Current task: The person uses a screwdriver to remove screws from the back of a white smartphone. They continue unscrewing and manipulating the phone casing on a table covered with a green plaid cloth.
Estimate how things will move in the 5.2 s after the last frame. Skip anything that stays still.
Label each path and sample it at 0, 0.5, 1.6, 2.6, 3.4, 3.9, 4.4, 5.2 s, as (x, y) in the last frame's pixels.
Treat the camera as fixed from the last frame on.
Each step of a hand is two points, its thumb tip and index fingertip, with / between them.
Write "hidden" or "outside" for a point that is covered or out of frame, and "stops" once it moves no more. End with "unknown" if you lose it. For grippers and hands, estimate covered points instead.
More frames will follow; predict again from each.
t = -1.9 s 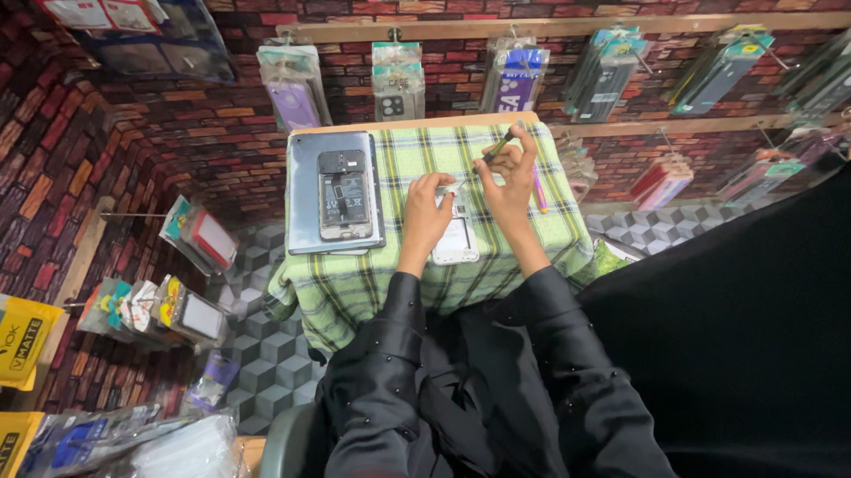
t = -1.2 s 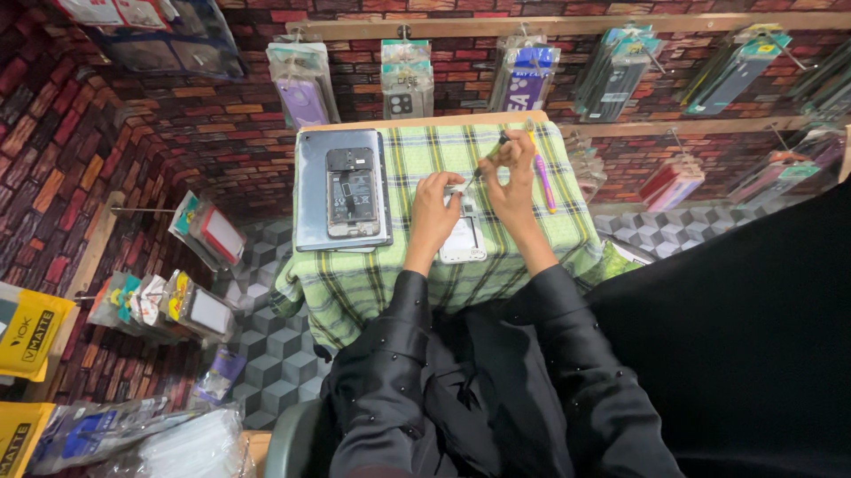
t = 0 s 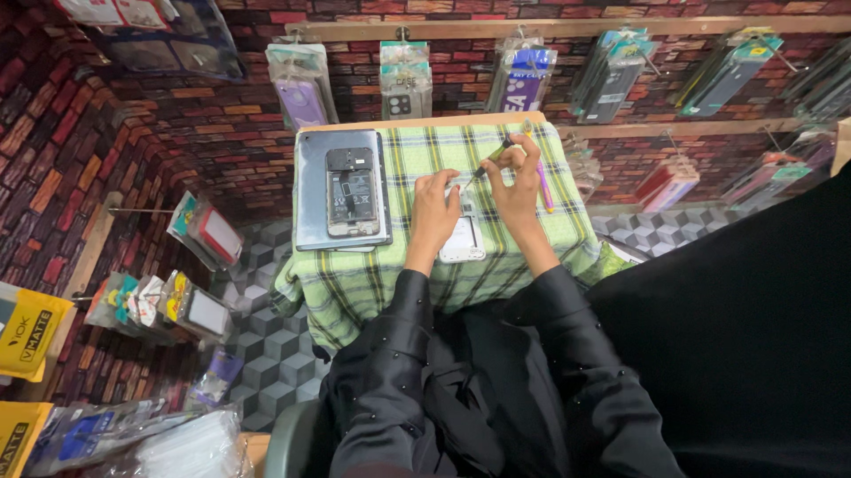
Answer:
black and green screwdriver: (493, 158) (496, 157) (501, 173) (489, 176) (480, 181) (483, 179) (513, 172) (531, 176)
left hand: (457, 190)/(458, 174) (473, 201)/(462, 176) (447, 189)/(444, 172) (447, 191)/(446, 174) (448, 191)/(448, 176) (453, 193)/(449, 179) (456, 193)/(452, 179) (459, 198)/(449, 175)
right hand: (486, 162)/(514, 137) (491, 159)/(517, 135) (500, 168)/(522, 142) (486, 183)/(505, 148) (460, 184)/(486, 157) (472, 192)/(503, 153) (502, 179)/(539, 148) (517, 182)/(558, 159)

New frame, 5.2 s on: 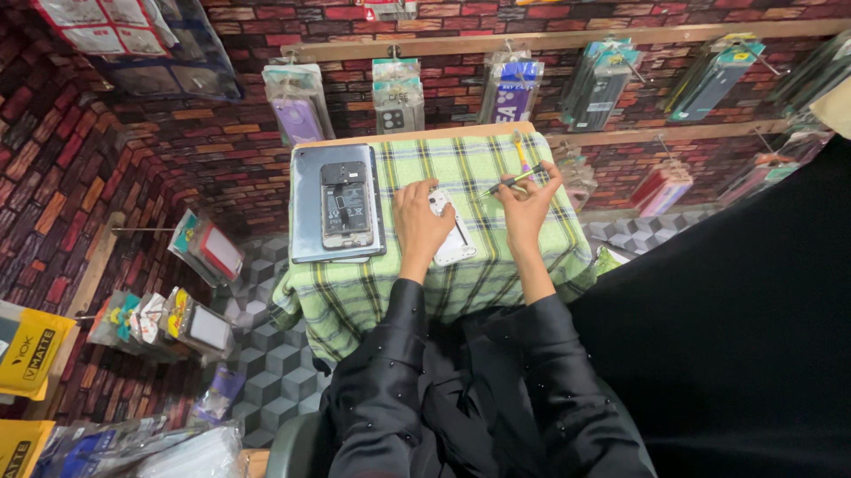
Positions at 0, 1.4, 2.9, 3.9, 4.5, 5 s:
black and green screwdriver: (515, 181) (508, 188) (504, 194) stops
left hand: (445, 205)/(434, 183) (447, 205)/(435, 188) (450, 202)/(449, 191) stops
right hand: (501, 187)/(539, 163) (510, 197)/(533, 155) stops

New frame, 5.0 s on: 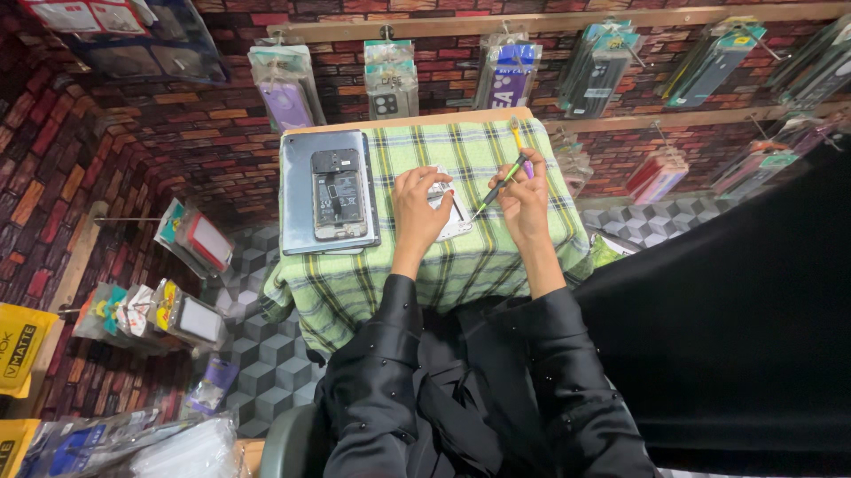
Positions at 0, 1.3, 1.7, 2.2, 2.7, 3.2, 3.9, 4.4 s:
black and green screwdriver: (500, 186) (498, 183) (465, 188) (492, 187) stops
left hand: (449, 194)/(448, 182) (449, 194)/(448, 183) (449, 194)/(447, 179) (465, 221)/(467, 184) (460, 207)/(461, 183) stops
right hand: (507, 189)/(523, 150) (489, 192)/(513, 151) (467, 202)/(462, 162) (490, 199)/(511, 155) (489, 200)/(510, 158) stops

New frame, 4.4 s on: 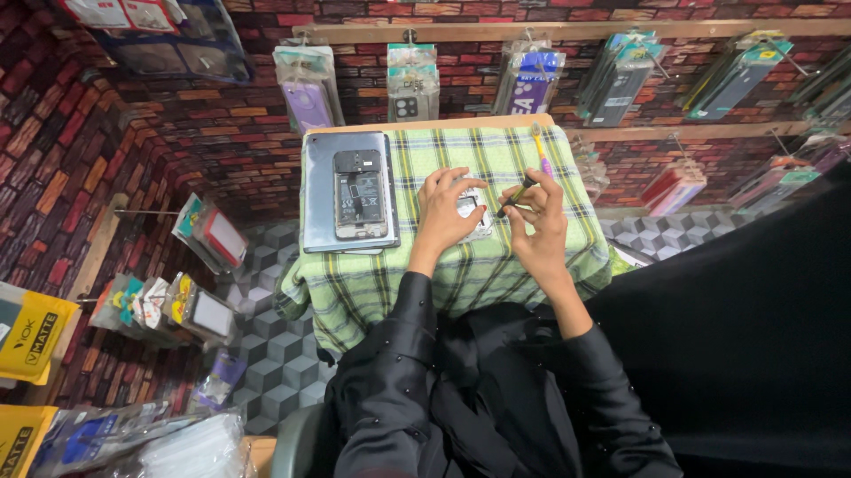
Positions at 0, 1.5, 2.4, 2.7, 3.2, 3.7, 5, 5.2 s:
black and green screwdriver: (513, 198) (509, 195) (505, 199) (501, 200) (545, 174) (536, 177) (511, 189) (511, 191)
right hand: (509, 208)/(530, 169) (503, 202)/(525, 168) (492, 215)/(520, 175) (486, 218)/(516, 173) (528, 178)/(582, 154) (518, 185)/(566, 154) (496, 206)/(527, 159) (497, 205)/(529, 159)

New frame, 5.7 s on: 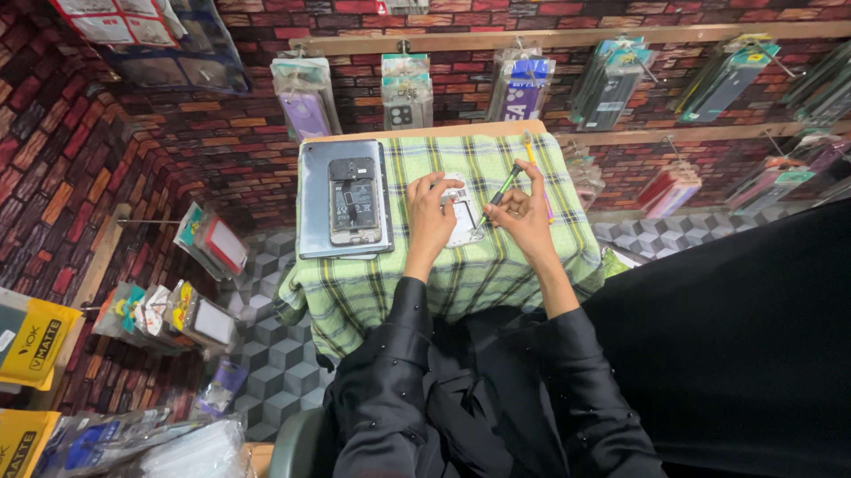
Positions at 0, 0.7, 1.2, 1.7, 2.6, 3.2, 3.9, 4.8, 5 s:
black and green screwdriver: (501, 191) (501, 193) (492, 203) (469, 204) (474, 201) (504, 202) (503, 194) stops
left hand: (448, 202)/(460, 187) (449, 202)/(460, 187) (445, 202)/(458, 186) (447, 201)/(459, 186) (447, 204)/(460, 187) (450, 200)/(458, 188) (452, 216)/(459, 206) (441, 352)/(426, 354) (442, 328)/(424, 333)
right hand: (487, 208)/(516, 162) (488, 208)/(519, 161) (477, 220)/(506, 170) (463, 220)/(478, 184) (463, 217)/(484, 187) (492, 196)/(524, 179) (488, 197)/(517, 175) (496, 192)/(521, 169) (496, 195)/(520, 171)

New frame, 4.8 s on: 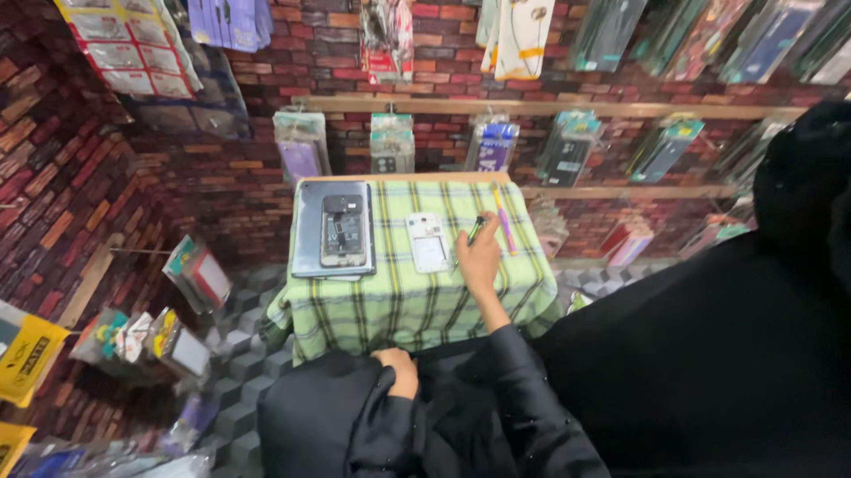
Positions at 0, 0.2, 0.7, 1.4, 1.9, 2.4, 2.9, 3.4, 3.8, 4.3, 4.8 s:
black and green screwdriver: (475, 230) (475, 232) (474, 233) (479, 235) (483, 235) (498, 229) (491, 227) (492, 228) (487, 234) (469, 244) (467, 249)
left hand: (415, 382)/(401, 385) (417, 360)/(399, 365) (415, 406)/(394, 412) (440, 409)/(424, 407) (415, 309)/(416, 297) (418, 278)/(418, 262) (418, 281)/(416, 264) (417, 301)/(418, 274) (410, 311)/(419, 280) (418, 307)/(421, 278) (421, 309)/(421, 279)
right hand: (465, 231)/(486, 212) (465, 233)/(485, 214) (465, 233)/(485, 215) (469, 232)/(484, 218) (479, 229)/(506, 217) (494, 230)/(524, 224) (488, 231)/(517, 225) (488, 232)/(517, 224) (486, 237)/(514, 222) (471, 249)/(497, 226) (469, 251)/(493, 227)

